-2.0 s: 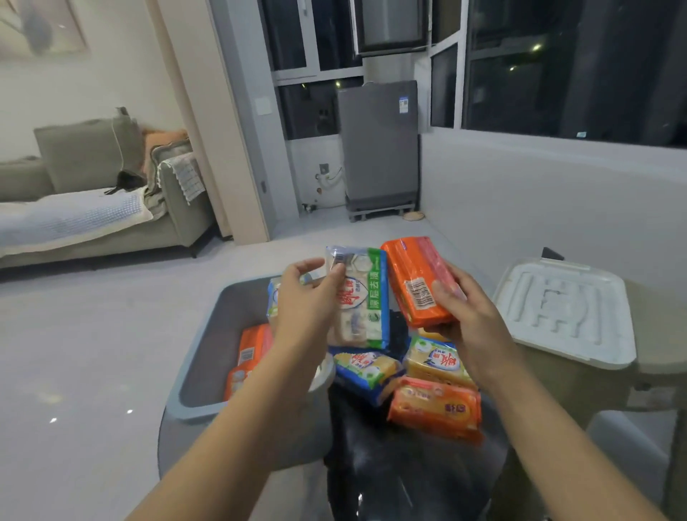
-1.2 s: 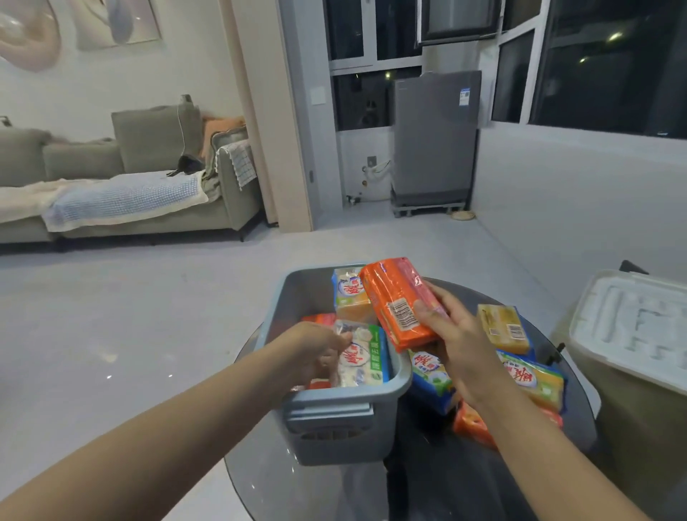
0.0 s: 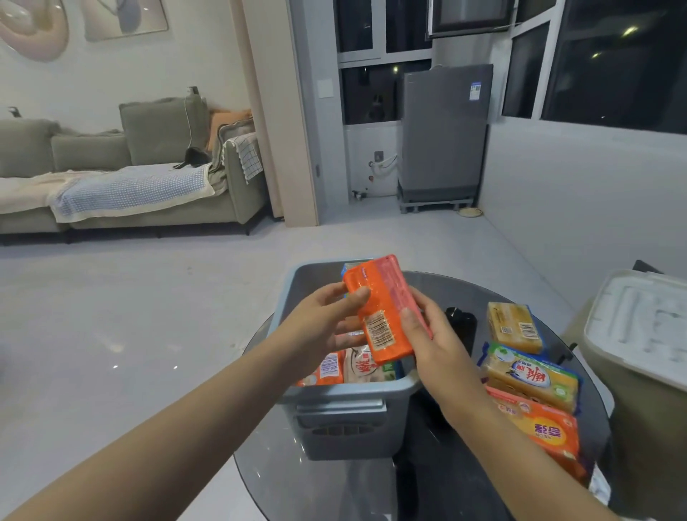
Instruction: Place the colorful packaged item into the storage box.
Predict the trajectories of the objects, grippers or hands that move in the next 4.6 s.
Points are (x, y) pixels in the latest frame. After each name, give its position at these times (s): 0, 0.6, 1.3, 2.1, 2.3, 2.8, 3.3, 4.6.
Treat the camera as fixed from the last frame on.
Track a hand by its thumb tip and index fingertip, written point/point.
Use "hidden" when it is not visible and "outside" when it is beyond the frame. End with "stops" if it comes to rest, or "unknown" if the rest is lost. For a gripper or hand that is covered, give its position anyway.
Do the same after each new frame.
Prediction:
large orange and pink soap pack: (384, 307) (374, 348) stops
orange soap pack with yellow label: (537, 428) (537, 428) (537, 428) (537, 428) (528, 422) (527, 432) (561, 396) (622, 343)
yellow soap pack with green and blue edges: (531, 376) (531, 376) (531, 376) (531, 376) (531, 376) (531, 376) (531, 376) (527, 321)
left hand: (372, 288)/(370, 290) (369, 336)/(361, 342) (402, 302)/(390, 285) (476, 373)/(446, 348) (453, 369)/(412, 348) (458, 378)/(405, 359) (464, 376)/(414, 351) (519, 306)/(470, 275)
right hand: (402, 306)/(402, 282) (399, 329)/(399, 300) (443, 330)/(432, 306) (514, 403)/(518, 380) (502, 420)/(511, 386) (497, 435)/(519, 405) (531, 396)/(551, 368) (585, 323)/(567, 322)

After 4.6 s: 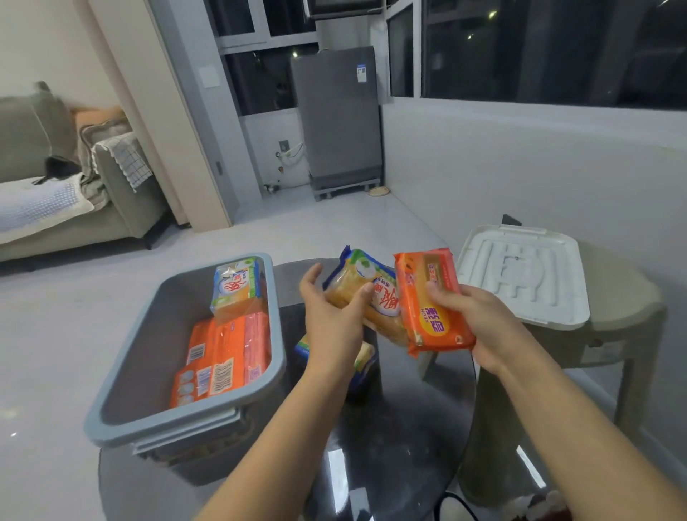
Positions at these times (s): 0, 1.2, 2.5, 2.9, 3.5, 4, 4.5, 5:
orange soap pack with yellow label: (433, 300) (254, 301) (257, 308) (261, 307) (199, 311) (187, 307) (201, 322) (202, 321)
yellow soap pack with green and blue edges: (370, 294) (163, 308) (194, 327) (188, 328) hidden hidden hidden hidden
left hand: (370, 280)/(327, 258) (165, 270)/(170, 286) (202, 300)/(221, 319) (186, 286)/(209, 309) (180, 308)/(174, 286) (166, 295)/(161, 305) (187, 314)/(146, 287) (194, 333)/(149, 293)
right hand: (423, 284)/(420, 285) (246, 289)/(258, 282) (244, 293)/(256, 290) (245, 291)/(258, 290) (204, 317)/(202, 288) (180, 297)/(200, 288) (198, 305)/(210, 284) (190, 335)/(210, 301)

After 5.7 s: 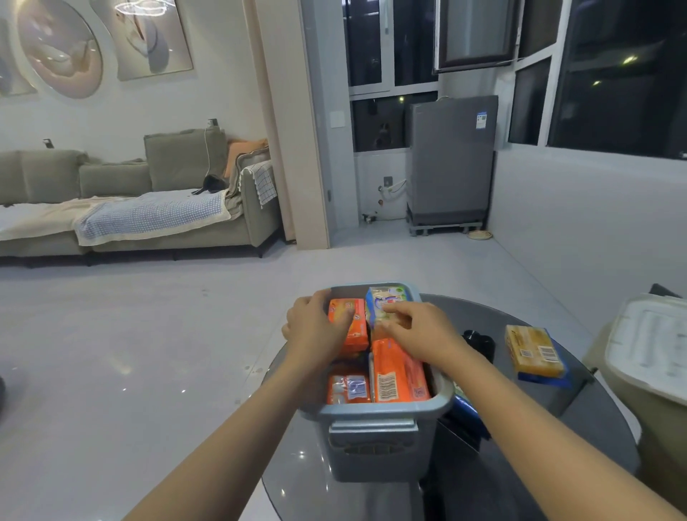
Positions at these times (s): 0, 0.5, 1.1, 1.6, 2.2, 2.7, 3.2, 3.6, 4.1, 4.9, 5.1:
yellow soap pack with green and blue edges: (464, 406) (464, 406) (480, 397) (480, 388) (499, 400) (507, 407) (505, 400) (505, 329) (379, 331) (351, 371) (348, 373)
yellow soap pack with barcode: (534, 351) (534, 351) (534, 351) (529, 346) (536, 363) (551, 392) (557, 388) (563, 324) (451, 320) (415, 324) (415, 324)
left hand: (348, 302)/(331, 287) (494, 314)/(494, 298) (479, 367)/(430, 351) (496, 366)/(433, 362) (515, 379)/(463, 366) (529, 388)/(483, 391) (520, 390)/(500, 370) (509, 310)/(456, 278) (380, 303)/(352, 289) (362, 348)/(350, 345) (355, 355)/(342, 343)
right hand: (380, 318)/(381, 304) (520, 337)/(505, 331) (525, 354)/(543, 348) (507, 354)/(549, 354) (525, 371)/(545, 366) (543, 406)/(551, 403) (537, 397)/(534, 394) (552, 322)/(524, 320) (440, 318)/(422, 309) (406, 319)/(408, 301) (407, 319)/(408, 302)

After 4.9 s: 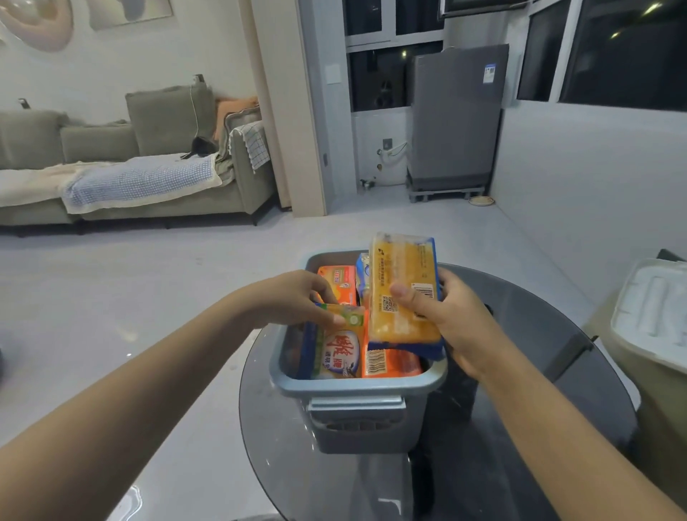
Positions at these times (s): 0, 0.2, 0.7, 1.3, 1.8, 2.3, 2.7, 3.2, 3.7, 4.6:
yellow soap pack with barcode: (405, 293) (406, 294) (398, 298) (343, 313) (327, 327) (328, 337) (443, 296) stops
blue-gray storage box: (361, 358) (361, 358) (361, 358) (361, 358) (361, 358) (361, 358) (357, 363) (416, 348) (430, 339) (406, 316)
left hand: (348, 319)/(337, 315) (342, 326)/(328, 313) (343, 327)/(336, 320) (325, 293)/(337, 280) (302, 311)/(300, 301) (309, 331)/(288, 294) (309, 324)/(312, 313) (375, 312)/(353, 305) (360, 284)/(366, 295) (381, 300)/(380, 306)
right hand: (395, 288)/(399, 268) (396, 288)/(400, 269) (385, 288)/(397, 270) (343, 296)/(346, 285) (333, 316)/(340, 314) (334, 339)/(345, 328) (355, 326)/(361, 315) (467, 307)/(506, 275) (469, 335)/(533, 312) (487, 273)/(494, 255)

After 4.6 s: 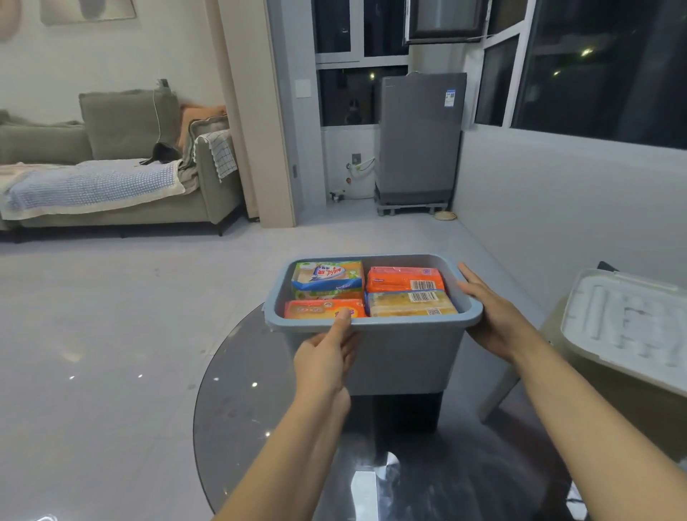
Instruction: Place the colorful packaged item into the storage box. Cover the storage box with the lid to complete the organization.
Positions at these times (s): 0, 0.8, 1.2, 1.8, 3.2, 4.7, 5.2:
blue-gray storage box: (372, 324) (374, 338) stops
white lid with handle: (631, 327) (631, 327) (631, 327) (639, 319) (415, 232) (369, 289) (369, 288)
left hand: (348, 309)/(347, 315) (427, 329)/(436, 340) (541, 354)/(550, 365) (600, 321)/(616, 331) (343, 237)/(303, 218) (282, 295)/(286, 306) (284, 292)/(282, 297)
right hand: (450, 282)/(456, 264) (502, 310)/(487, 298) (619, 361)/(615, 351) (663, 348)/(665, 352) (553, 234)/(540, 233) (456, 291)/(451, 291) (452, 287)/(456, 290)

